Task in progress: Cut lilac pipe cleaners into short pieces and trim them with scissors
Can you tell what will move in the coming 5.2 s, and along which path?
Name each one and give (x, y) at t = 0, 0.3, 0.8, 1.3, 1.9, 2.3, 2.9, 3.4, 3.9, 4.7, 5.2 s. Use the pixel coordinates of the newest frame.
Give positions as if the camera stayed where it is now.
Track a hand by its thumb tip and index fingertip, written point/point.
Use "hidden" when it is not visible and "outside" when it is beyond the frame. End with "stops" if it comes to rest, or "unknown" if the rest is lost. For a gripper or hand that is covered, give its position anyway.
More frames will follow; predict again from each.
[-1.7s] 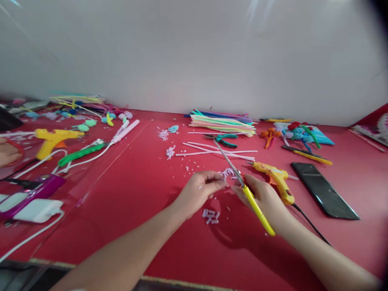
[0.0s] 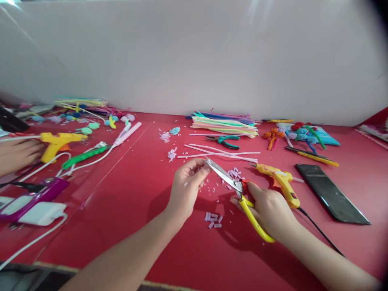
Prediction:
yellow-handled scissors: (240, 193) (240, 193) (243, 192) (257, 185) (248, 189) (239, 193) (239, 192) (239, 192) (254, 186) (266, 174) hidden
short lilac pipe cleaner piece: (208, 163) (208, 163) (210, 164) (235, 191) (228, 180) (207, 166) (207, 165) (209, 165) (227, 180) hidden hidden
left hand: (209, 168)/(210, 167) (210, 168)/(211, 166) (211, 168)/(211, 168) (235, 191)/(236, 195) (229, 185)/(228, 186) (210, 170)/(208, 172) (209, 169)/(208, 171) (210, 168)/(209, 171) (229, 182)/(229, 186) (211, 182)/(215, 182) (223, 220)/(223, 221)
right hand: (237, 199)/(250, 201) (238, 199)/(251, 201) (238, 196)/(251, 200) (241, 192)/(244, 197) (240, 197)/(250, 198) (237, 198)/(249, 198) (239, 198)/(250, 198) (239, 197)/(251, 200) (241, 192)/(246, 195) (252, 178)/(257, 183) unknown

